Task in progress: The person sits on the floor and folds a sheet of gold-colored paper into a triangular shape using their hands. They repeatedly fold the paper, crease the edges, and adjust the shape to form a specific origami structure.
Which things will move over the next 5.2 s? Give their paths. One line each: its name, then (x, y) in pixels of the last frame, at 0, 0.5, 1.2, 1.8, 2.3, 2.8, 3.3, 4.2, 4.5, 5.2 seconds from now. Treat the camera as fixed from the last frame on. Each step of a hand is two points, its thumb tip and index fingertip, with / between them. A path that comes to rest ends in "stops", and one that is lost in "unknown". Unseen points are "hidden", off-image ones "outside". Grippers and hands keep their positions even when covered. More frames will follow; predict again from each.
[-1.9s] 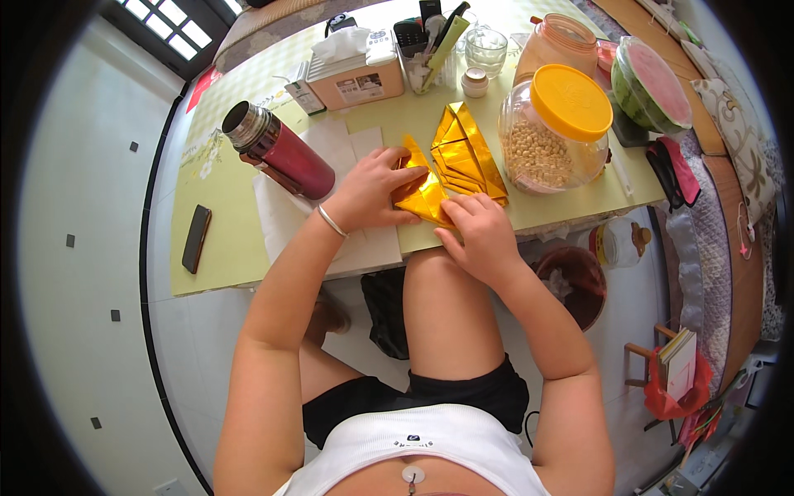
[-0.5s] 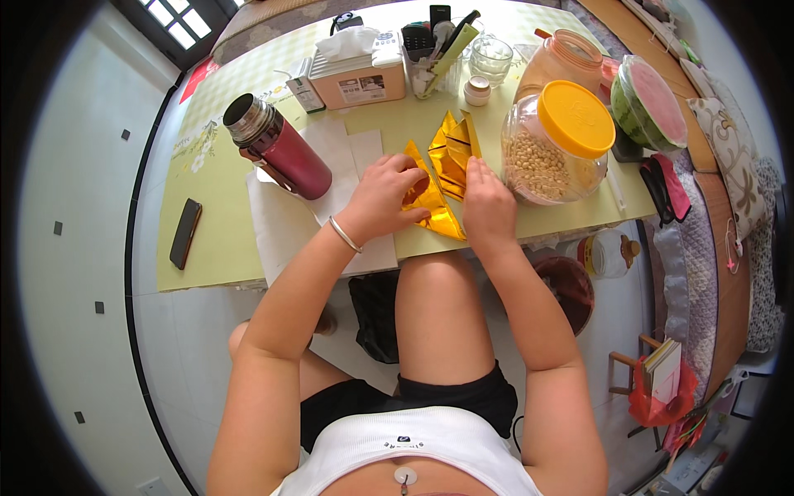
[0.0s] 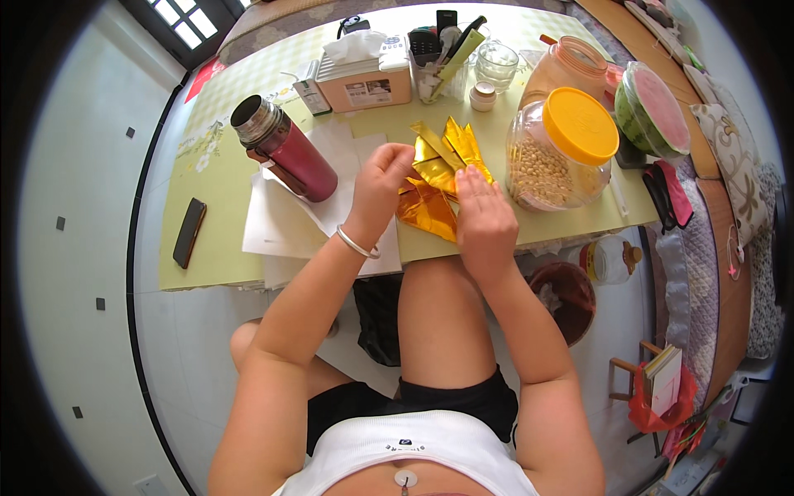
folded gold paper triangle: (438, 164) (417, 186) (417, 178) (414, 185) (420, 197) (419, 199) (423, 199) (420, 197) (420, 197) (429, 204)
left hand: (417, 159)/(415, 152) (396, 158)/(374, 129) (393, 143)/(397, 142) (395, 129)/(396, 134) (412, 148)/(410, 152) (413, 152)/(409, 155) (413, 157)/(404, 159) (413, 154)/(411, 154) (414, 153)/(412, 156) (429, 171)/(418, 162)
right hand: (464, 200)/(463, 172) (452, 231)/(449, 203) (461, 229)/(455, 214) (455, 241)/(447, 221) (458, 240)/(453, 225) (457, 240)/(454, 226) (461, 244)/(454, 224) (454, 250)/(447, 226) unknown

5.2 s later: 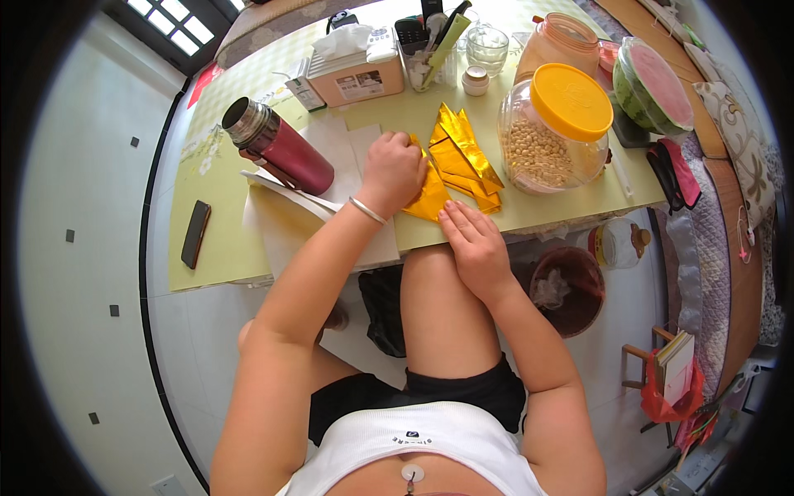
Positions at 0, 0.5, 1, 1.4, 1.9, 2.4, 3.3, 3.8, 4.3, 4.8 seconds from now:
folded gold paper triangle: (464, 155) (464, 155) (464, 155) (448, 147) (427, 156) (422, 166) (418, 182) stops
left hand: (426, 159)/(416, 151) (445, 185)/(416, 144) (444, 184)/(414, 141) (436, 150)/(416, 126) (410, 122)/(404, 118) (394, 124)/(397, 117) (404, 143)/(403, 143) (409, 143)/(406, 145) (411, 145)/(405, 146) (414, 141)/(409, 140)
right hand: (455, 237)/(446, 212) (475, 245)/(466, 221) (473, 173)/(476, 141) (477, 170)/(478, 145) (455, 192)/(451, 168) (455, 208)/(457, 178) (457, 223)/(451, 214) stops

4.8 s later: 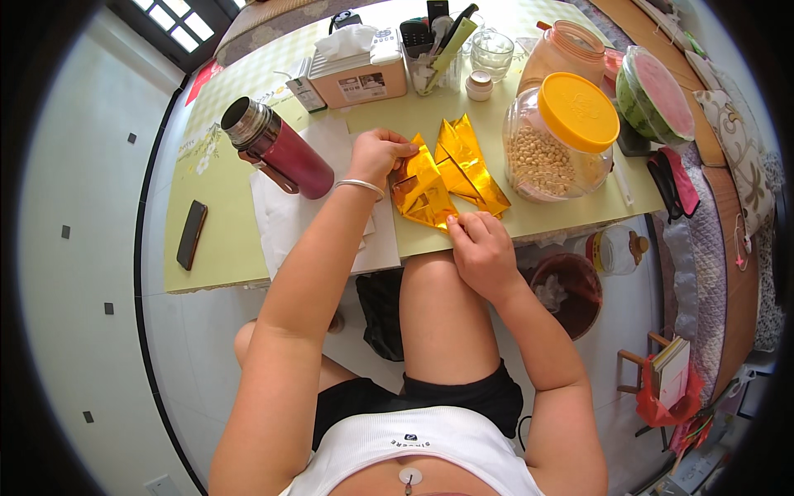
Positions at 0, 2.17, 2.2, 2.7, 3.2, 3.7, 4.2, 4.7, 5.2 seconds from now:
folded gold paper triangle: (422, 188) (441, 203) (441, 203) (441, 203) hidden hidden hidden hidden hidden
folded gold paper triangle: (468, 165) (468, 165) (468, 165) (460, 163) (432, 175) (419, 186) (420, 187) (428, 196) (440, 211)
left hand: (415, 145)/(410, 144) (449, 204)/(438, 154) (449, 204)/(439, 155) (450, 205)/(441, 155) (436, 218)/(406, 131) (422, 222)/(401, 130) (427, 219)/(408, 135) (437, 233)/(432, 162) (439, 203)/(431, 157)
right hand: (457, 235)/(453, 219) (488, 200)/(483, 176) (487, 200)/(482, 176) (487, 199)/(484, 179) (460, 212)/(452, 194) (460, 221)/(451, 206) (456, 227)/(448, 211) (455, 232)/(450, 215) (449, 244)/(448, 222)

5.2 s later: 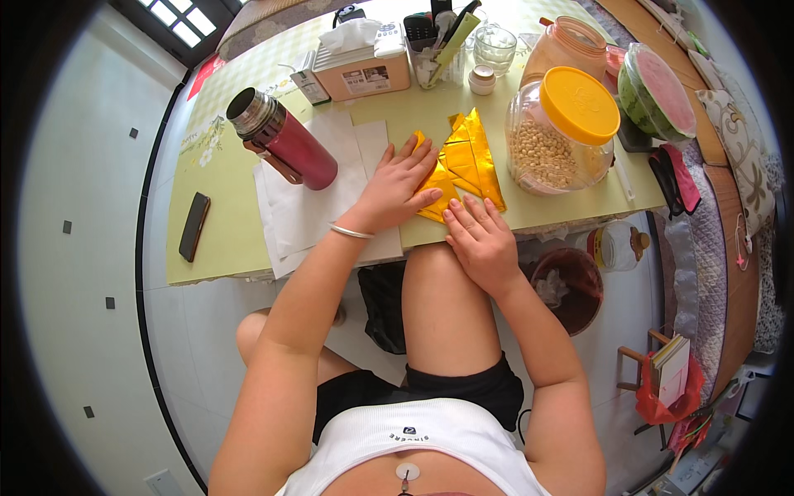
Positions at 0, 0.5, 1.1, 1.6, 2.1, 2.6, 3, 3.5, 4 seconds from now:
stack of folded gold paper triangles: (438, 211) (438, 211) (438, 211) (438, 211) (438, 211) (438, 211) (438, 228) (429, 224) hidden
folded gold paper triangle: (470, 157) (470, 157) (462, 156) (461, 154) (458, 153) (442, 164) (432, 182) (422, 179) (427, 183)
right hand: (451, 235)/(450, 213) (487, 192)/(486, 164) (480, 192)/(480, 163) (487, 188)/(481, 167) (487, 185)/(481, 165) (470, 208)/(457, 189) (472, 217)/(461, 201) (449, 227)/(443, 209) (440, 239)/(437, 219)

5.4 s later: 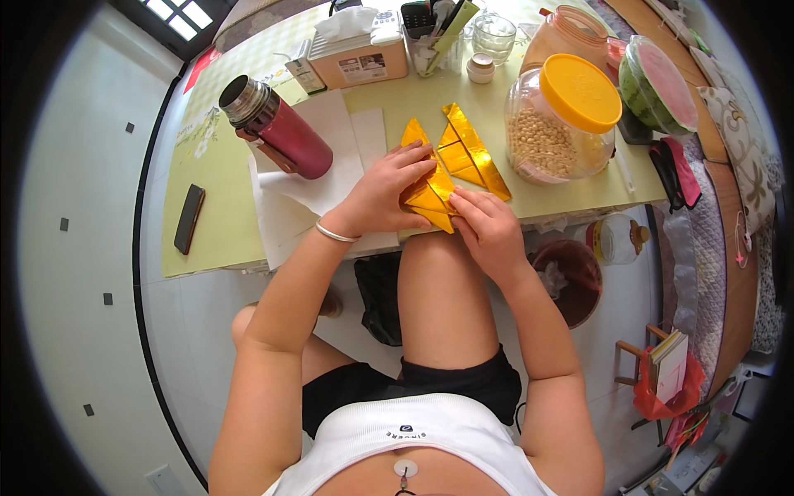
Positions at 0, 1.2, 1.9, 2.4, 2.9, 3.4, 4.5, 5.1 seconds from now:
folded gold paper triangle: (469, 153) (469, 153) (469, 153) (464, 139) (470, 164) (481, 175) (433, 156) (423, 152)
left hand: (430, 227)/(437, 160) (436, 208)/(437, 162) (436, 196)/(439, 158) (434, 196)/(436, 160) (431, 176)/(432, 157) (443, 156)/(445, 147) (414, 117)/(417, 105) (400, 101)/(401, 105)
right hand: (457, 217)/(454, 198) (459, 214)/(456, 198) (465, 230)/(469, 198) (482, 177)/(482, 150) (496, 217)/(494, 184) (511, 221)/(509, 197) (464, 218)/(464, 201) (468, 199)/(462, 182)

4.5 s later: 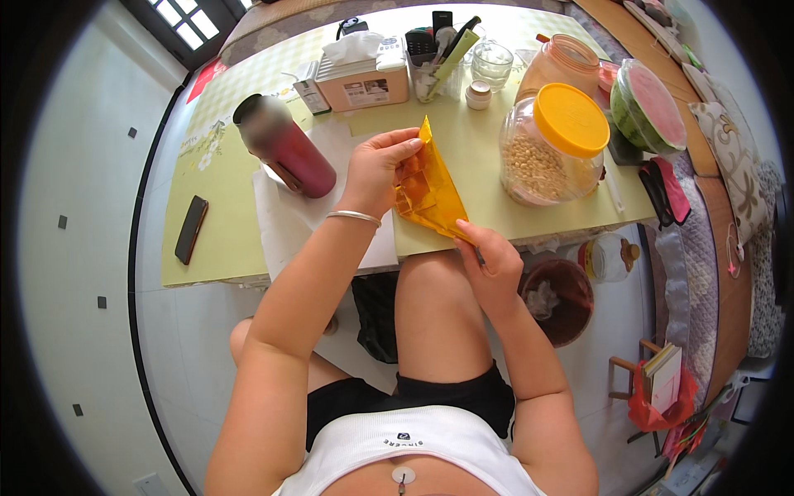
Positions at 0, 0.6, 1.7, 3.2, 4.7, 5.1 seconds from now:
stack of folded gold paper triangles: (414, 202) hidden hidden (417, 182) (444, 186) (440, 180)
folded gold paper triangle: (433, 180) (423, 176) (421, 190) hidden hidden hidden
left hand: (416, 142)/(418, 130) (402, 125)/(403, 129) (407, 154)/(403, 153) (421, 189)/(411, 145) unknown
right hand: (461, 239)/(461, 222) (465, 221)/(460, 204) (451, 239)/(448, 221) (403, 230)/(428, 171) (440, 181)/(454, 180) (439, 170)/(444, 160)

